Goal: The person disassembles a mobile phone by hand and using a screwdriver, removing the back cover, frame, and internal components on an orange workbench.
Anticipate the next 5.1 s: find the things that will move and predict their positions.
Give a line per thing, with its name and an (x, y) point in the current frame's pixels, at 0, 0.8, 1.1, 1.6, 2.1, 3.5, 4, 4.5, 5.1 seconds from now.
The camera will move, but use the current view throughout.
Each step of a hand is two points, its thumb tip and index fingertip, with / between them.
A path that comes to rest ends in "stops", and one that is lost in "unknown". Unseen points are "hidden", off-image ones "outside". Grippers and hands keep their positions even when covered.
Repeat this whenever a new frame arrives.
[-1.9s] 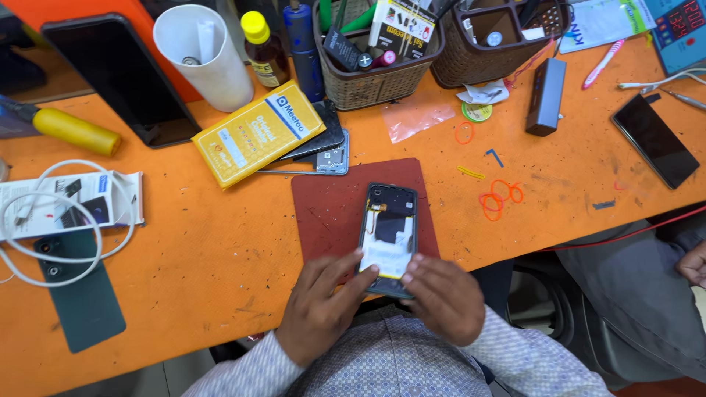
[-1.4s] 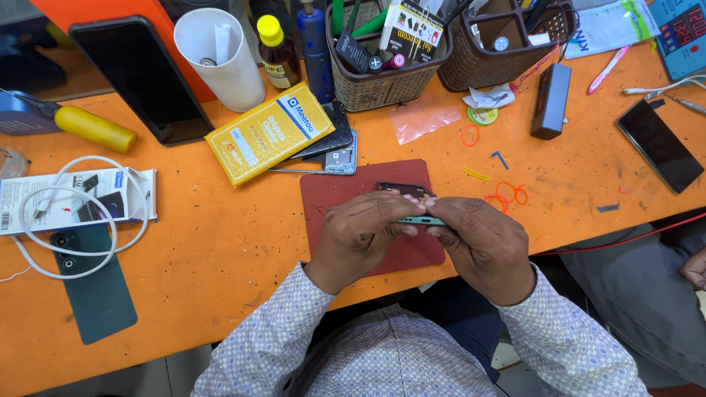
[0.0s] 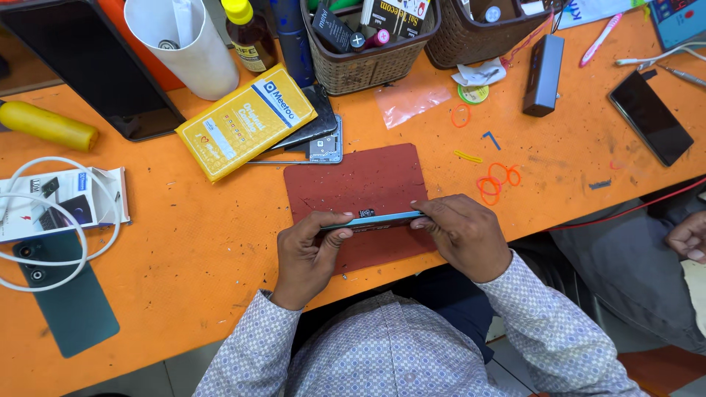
opened smartphone with exposed battery: (373, 221) (375, 259) (373, 247) (363, 251) (332, 232) (465, 188) (379, 203) (378, 209) (379, 211)
left hand: (350, 231)/(347, 217) (369, 261)/(379, 227) (367, 253)/(372, 231) (363, 252)/(366, 230) (337, 240)/(348, 223) (379, 270)/(344, 212) (378, 329)/(385, 312) (365, 287)/(364, 246) (162, 155)/(163, 143)
right hand: (421, 224)/(418, 202) (404, 265)/(387, 237) (404, 248)/(396, 215) (386, 254)/(370, 219) (357, 240)/(364, 216) (483, 200)/(480, 185) (397, 220)/(386, 201) (393, 247)/(385, 223) (472, 237)/(468, 231)

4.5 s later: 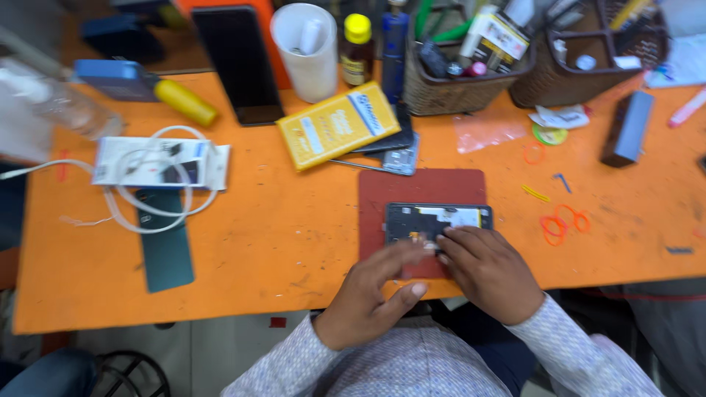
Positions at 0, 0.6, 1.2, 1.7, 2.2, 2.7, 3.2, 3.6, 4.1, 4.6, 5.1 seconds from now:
black precision screwdriver: hidden hidden hidden hidden (550, 186) (558, 255) (539, 268) (539, 268) (536, 268) (520, 273) (541, 278)
coiled white USB cable: (161, 179) (161, 179) (161, 179) (161, 179) (161, 179) (132, 158) (135, 145) (142, 148) stops
white charger box: (161, 163) (161, 163) (161, 163) (161, 163) (161, 163) (141, 154) stops
yellow-handled tool: (184, 101) (184, 101) (184, 101) (184, 101) (184, 101) (184, 101) (188, 85) (195, 78) stops
left hand: (420, 291)/(425, 253) (276, 138)/(275, 130) (299, 93)/(290, 105) (335, 222)/(327, 213) (210, 220)/(168, 190) (173, 183)/(158, 183) (198, 200)/(186, 176) (197, 203)/(205, 185) (205, 195)/(204, 185) (212, 196)/(210, 192) (265, 207)/(274, 195)
right hand: (447, 265)/(442, 240) (527, 274)/(524, 267) (635, 162)/(634, 156) unknown

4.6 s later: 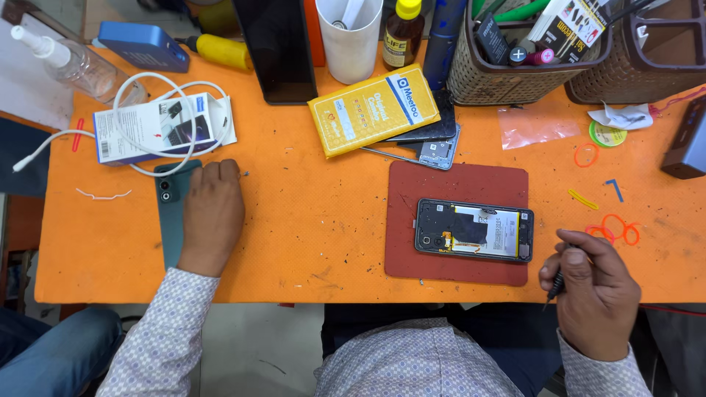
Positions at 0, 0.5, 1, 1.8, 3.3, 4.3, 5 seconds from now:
black precision screwdriver: (556, 287) (579, 294) (567, 299) (557, 296) (586, 312) (562, 233) (506, 199)
bunch of tiny screws: hidden (297, 187) (407, 195) (434, 182) stops
left hand: (232, 181)/(231, 177) (287, 197)/(296, 185) (403, 192)/(408, 188) (228, 189)/(219, 172) (412, 193)/(424, 180) (437, 189)/(424, 186) (429, 207)/(419, 201)
right hand: (572, 251)/(563, 236) (599, 262)/(590, 246) (582, 266)/(571, 251) (573, 260)/(566, 255) (603, 279)/(595, 262) (537, 233)/(592, 224) (487, 201)/(527, 185)

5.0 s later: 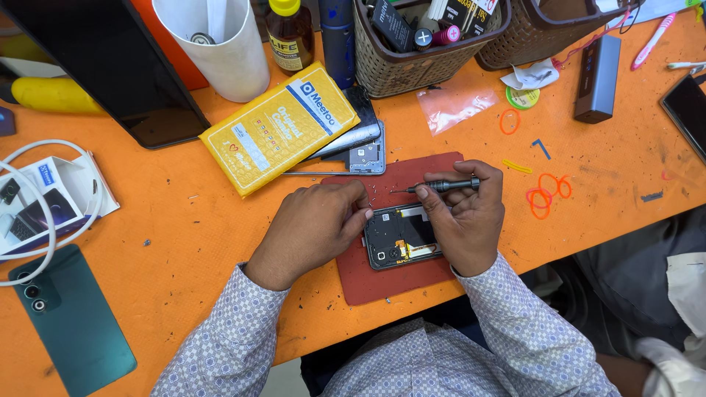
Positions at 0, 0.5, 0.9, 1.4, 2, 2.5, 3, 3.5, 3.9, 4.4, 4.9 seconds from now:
black precision screwdriver: (441, 185) (448, 199) (448, 198) (448, 200) (406, 210) (411, 202) (433, 182) (444, 201) (452, 238) stops
left hand: (368, 216)/(357, 211) (365, 214)/(355, 207) (365, 215)/(356, 207) (365, 215)/(355, 205) (367, 275)/(355, 205) (366, 277)/(356, 205) (374, 268)/(354, 206) (370, 265)/(353, 207) (369, 275)/(354, 208) stops
right hand: (424, 191)/(458, 167) (431, 203)/(463, 174) (429, 201)/(460, 175) (431, 206)/(463, 179) (405, 231)/(409, 198) (405, 228)/(416, 190) (414, 188)/(447, 160) (426, 210)/(462, 183) (437, 242)/(475, 228) (433, 244)/(469, 230) (430, 245)/(466, 230)

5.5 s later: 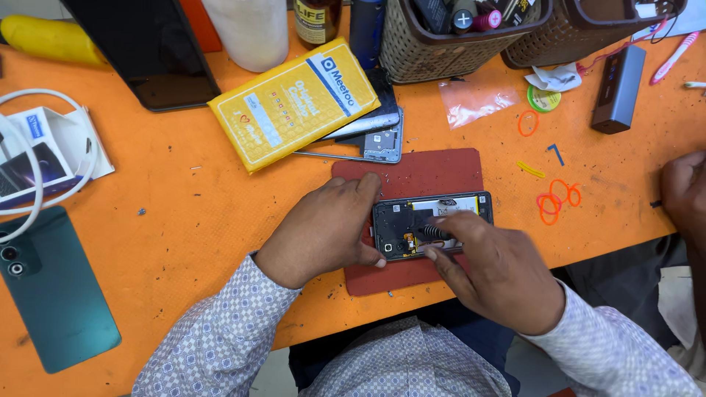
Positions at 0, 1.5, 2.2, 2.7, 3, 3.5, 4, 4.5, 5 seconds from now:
black precision screwdriver: (437, 232) (449, 219) (443, 208) (442, 208) (443, 210) (405, 209) (416, 200) (404, 203) (443, 175)
right hand: (433, 259)/(448, 224) (429, 222)/(473, 200) (420, 216)/(462, 192) (421, 215)/(463, 193) (421, 217)/(464, 194) (404, 224)/(409, 199) (406, 224)/(423, 190) (405, 226)/(417, 203) (424, 184)/(466, 155)

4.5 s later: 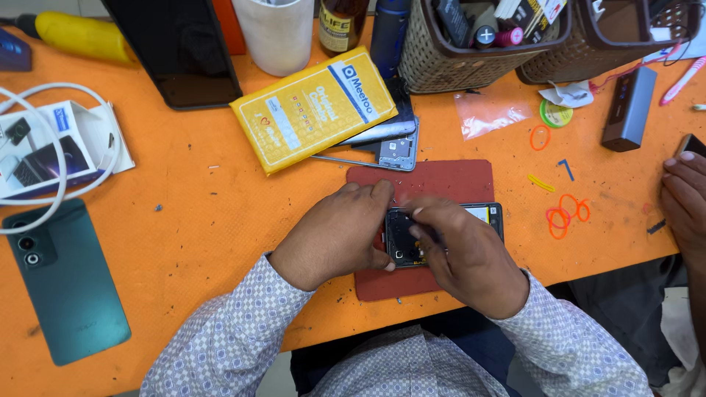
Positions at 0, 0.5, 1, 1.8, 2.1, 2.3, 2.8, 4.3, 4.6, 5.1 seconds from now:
black precision screwdriver: (417, 210) (454, 184) (454, 206) (452, 207) (452, 206) (450, 207) (410, 216) (455, 188) (455, 189) (465, 199)
left hand: (385, 270)/(380, 206) (385, 267)/(377, 204) (383, 265)/(376, 206) (383, 265)/(376, 206) (383, 265)/(376, 206) (382, 266)/(377, 205) (384, 269)/(377, 207) (382, 270)/(377, 206) (383, 271)/(378, 207) (401, 225)/(393, 197)
right hand: (416, 232)/(431, 210) (434, 192)/(477, 166) (432, 211)/(474, 185) (427, 215)/(467, 186) (428, 215)/(466, 187) (427, 216)/(465, 187) (414, 240)/(423, 222) (433, 194)/(475, 165) (431, 195)/(472, 166) (447, 202)/(490, 177)

